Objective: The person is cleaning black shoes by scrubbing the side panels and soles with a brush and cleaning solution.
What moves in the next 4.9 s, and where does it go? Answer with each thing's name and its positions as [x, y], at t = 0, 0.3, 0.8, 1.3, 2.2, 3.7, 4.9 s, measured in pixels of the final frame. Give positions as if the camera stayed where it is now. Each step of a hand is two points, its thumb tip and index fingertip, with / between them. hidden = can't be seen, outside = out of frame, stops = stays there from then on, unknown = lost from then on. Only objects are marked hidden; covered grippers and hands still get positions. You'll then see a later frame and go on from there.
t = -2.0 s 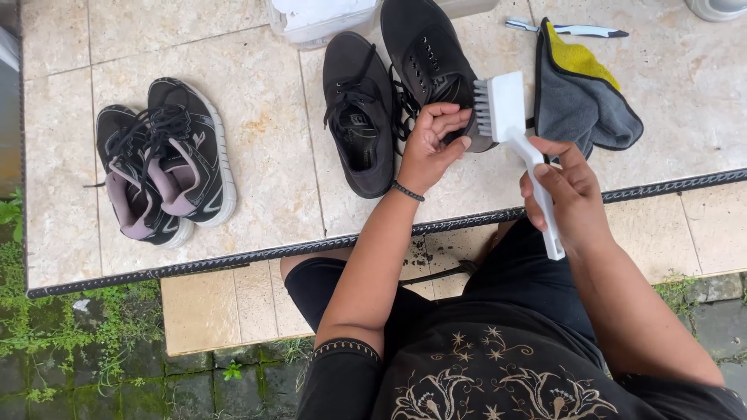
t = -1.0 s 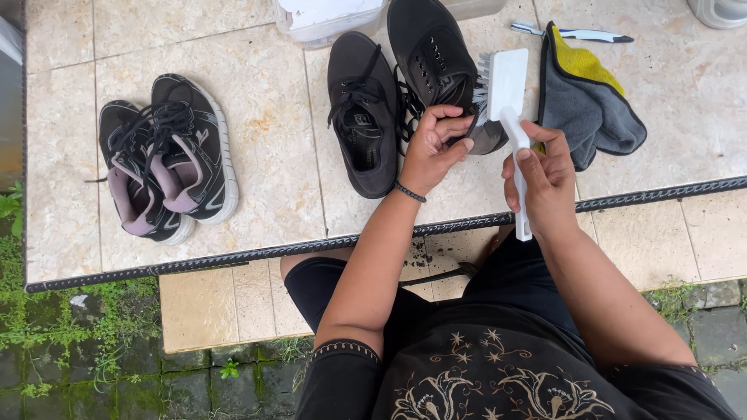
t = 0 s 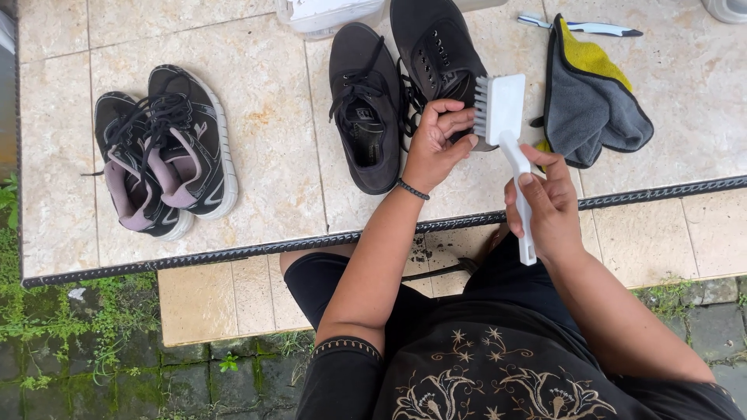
white scrub brush: [514, 152] [519, 157] [518, 134] [526, 170] [524, 158] [542, 185] [535, 169]
right hand: [525, 177]/[523, 151] [530, 181]/[528, 155] [527, 157]/[526, 132] [540, 192]/[535, 168] [534, 181]/[531, 156] [555, 203]/[546, 179] [548, 190]/[543, 170]

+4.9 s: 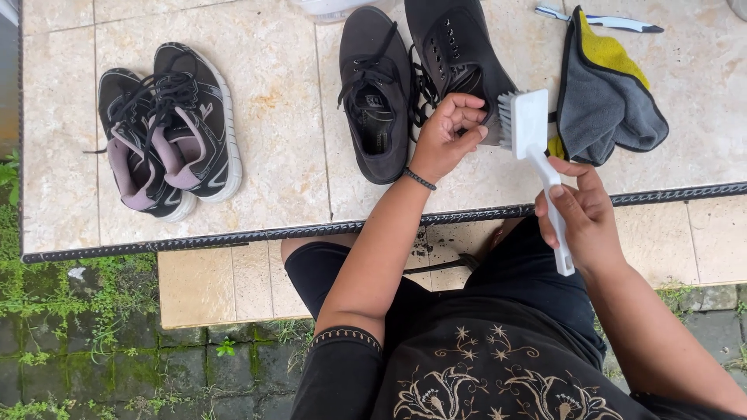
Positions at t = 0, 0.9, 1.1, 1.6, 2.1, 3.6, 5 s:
white scrub brush: [543, 166] [535, 75] [523, 100] [545, 165] [530, 148] outside [536, 151]
left hand: [486, 130]/[481, 107] [483, 132]/[482, 92] [483, 131]/[479, 94] [482, 131]/[479, 92] [482, 133]/[477, 89] [499, 132]/[496, 122] [485, 122]/[495, 106]
right hand: [555, 188]/[551, 167] [545, 93]/[544, 74] [534, 116]/[528, 98] [558, 184]/[549, 163] [540, 172]/[536, 147] outside [547, 174]/[541, 151]

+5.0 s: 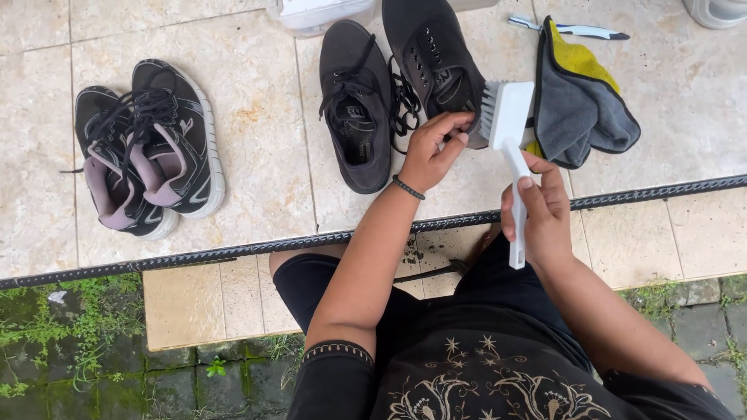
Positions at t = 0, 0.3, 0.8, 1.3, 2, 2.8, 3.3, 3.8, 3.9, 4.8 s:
white scrub brush: [515, 157] [514, 196] [504, 171] [525, 160] [506, 173] [508, 194] [527, 121] [534, 187] [546, 169] [505, 183]
right hand: [527, 180]/[520, 157] [525, 214]/[517, 192] [513, 193]/[507, 170] [534, 184]/[530, 160] [512, 196]/[511, 175] [518, 215]/[513, 194] [538, 137]/[531, 119] [546, 203]/[539, 184] [559, 192]/[552, 171] [514, 205]/[496, 197]

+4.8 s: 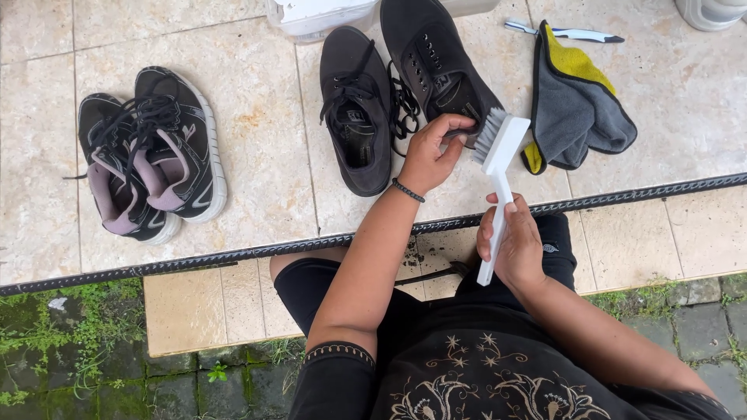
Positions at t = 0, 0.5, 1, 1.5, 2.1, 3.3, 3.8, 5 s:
white scrub brush: [500, 184] [506, 179] [507, 167] [517, 167] [521, 164] [501, 168] [529, 174] [517, 180]
left hand: [464, 134]/[472, 121] [466, 134]/[472, 121] [460, 135]/[469, 114] [459, 134]/[464, 110] [467, 136]/[474, 120] [462, 132]/[460, 114] [470, 132]/[470, 126] [450, 118]/[451, 113]
right hand: [509, 207]/[491, 199] [513, 199]/[495, 197] [516, 191]/[497, 190] [524, 192]/[510, 192] [524, 189]/[512, 190] [508, 189]/[494, 193] [543, 193]/[519, 199] [532, 198]/[511, 206]

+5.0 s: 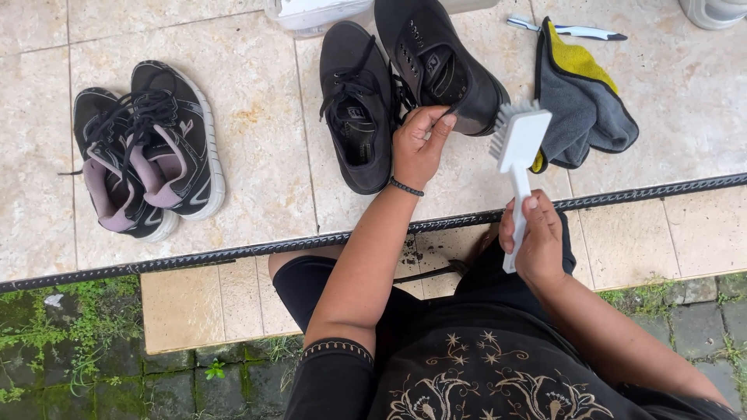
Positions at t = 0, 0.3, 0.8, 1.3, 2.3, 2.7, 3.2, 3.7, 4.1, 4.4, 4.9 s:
white scrub brush: [518, 178] [485, 173] [494, 161] [491, 172] [497, 179] [498, 172] [495, 174] [520, 159] [525, 152] [529, 71] [533, 58]
black canvas shoe without laces: [439, 58] [438, 57] [428, 57] [439, 74] [437, 78] [436, 73] stops
left hand: [451, 116]/[452, 110] [447, 116]/[448, 111] [448, 118]/[449, 113] [451, 127]/[454, 124] [455, 134]/[454, 132] [457, 134]/[456, 129] [456, 134]/[456, 129] [459, 131]/[457, 127] [461, 133]/[458, 129] [469, 142]/[462, 133] [482, 147]/[465, 137]
right hand: [534, 198]/[512, 205] [495, 195]/[479, 204] [508, 183]/[487, 191] [502, 196]/[489, 209] [514, 196]/[492, 207] [513, 191]/[488, 203] [508, 192]/[483, 203] [539, 178]/[525, 174] [546, 165]/[533, 163] [553, 76]/[531, 79] [550, 59]/[544, 69]

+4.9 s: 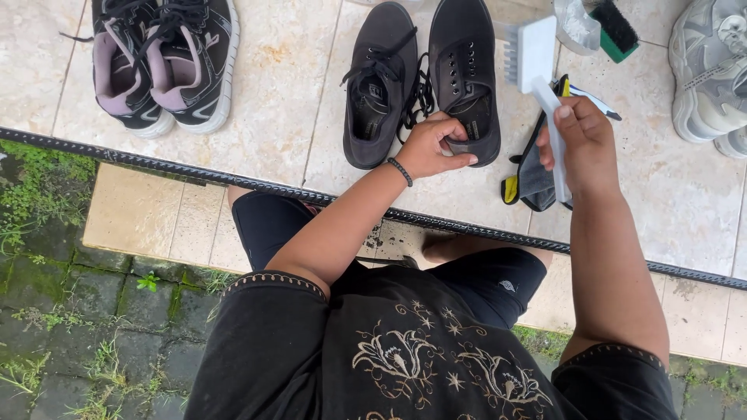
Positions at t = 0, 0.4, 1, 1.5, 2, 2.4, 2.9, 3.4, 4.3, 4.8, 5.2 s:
white scrub brush: [545, 99] [537, 106] [554, 110] [555, 153] [501, 129] [555, 123] [577, 79] [546, 9] outside [598, 9] [568, 66]
black canvas shoe without laces: [465, 79] [465, 78] [464, 78] [446, 88] [443, 96] [493, 104] [497, 92] [506, 81] [501, 77] [503, 79] [502, 86]
left hand: [474, 160]/[463, 145] [475, 160]/[469, 144] [475, 160]/[467, 148] [439, 167]/[432, 162] [448, 168]/[435, 172] [456, 161]/[448, 172] [460, 139]/[454, 153] [464, 127]/[463, 142] [457, 129]/[464, 136] stops
right hand: [557, 106]/[550, 113] [555, 117]/[543, 118] [566, 118]/[559, 122] [573, 155]/[559, 161] [515, 138]/[503, 139] [567, 131]/[557, 133] [588, 91]/[582, 95] [547, 8]/[550, 3] [538, 5]/[542, 0] [607, 9]/[599, 2] [558, 71]/[563, 57]

